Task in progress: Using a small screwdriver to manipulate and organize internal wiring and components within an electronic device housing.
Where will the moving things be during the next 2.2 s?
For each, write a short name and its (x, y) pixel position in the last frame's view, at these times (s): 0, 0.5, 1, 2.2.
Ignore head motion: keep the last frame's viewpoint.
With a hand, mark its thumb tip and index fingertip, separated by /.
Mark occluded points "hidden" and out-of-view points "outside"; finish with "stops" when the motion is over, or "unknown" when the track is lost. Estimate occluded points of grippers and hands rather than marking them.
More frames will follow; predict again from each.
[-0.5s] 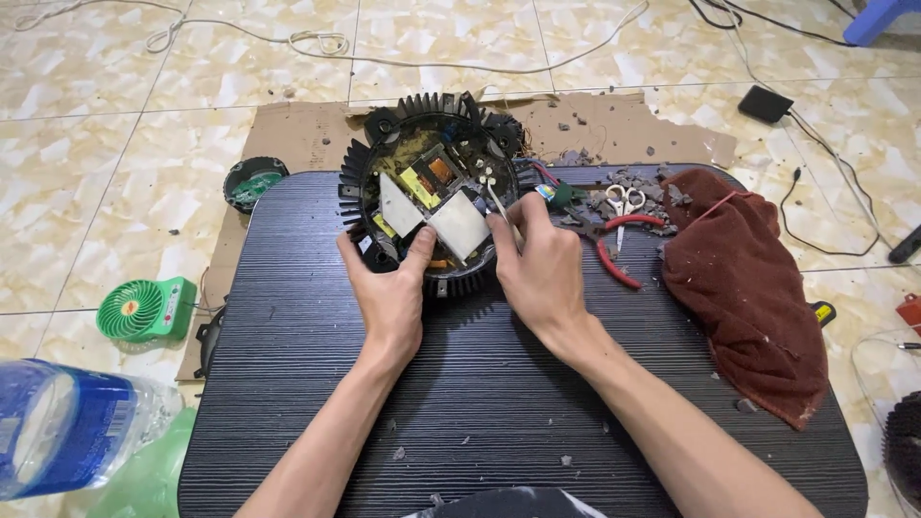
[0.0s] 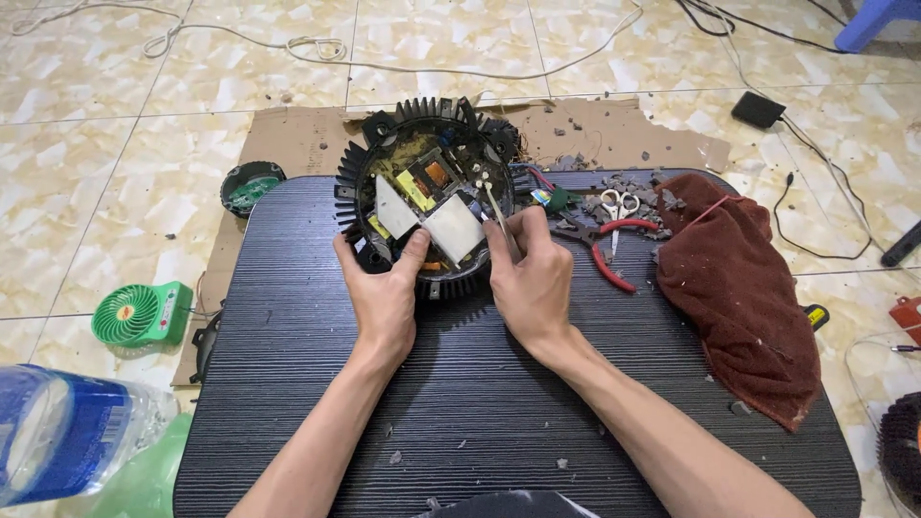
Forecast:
small metal screwdriver: (501, 219) (528, 209) (511, 199) (545, 253)
left hand: (428, 232)/(336, 238) (419, 238)/(336, 238) (411, 243)/(355, 219) (407, 233)/(354, 205)
right hand: (490, 227)/(499, 240) (519, 218)/(521, 225) (499, 212)/(509, 217) (539, 266)/(524, 217)

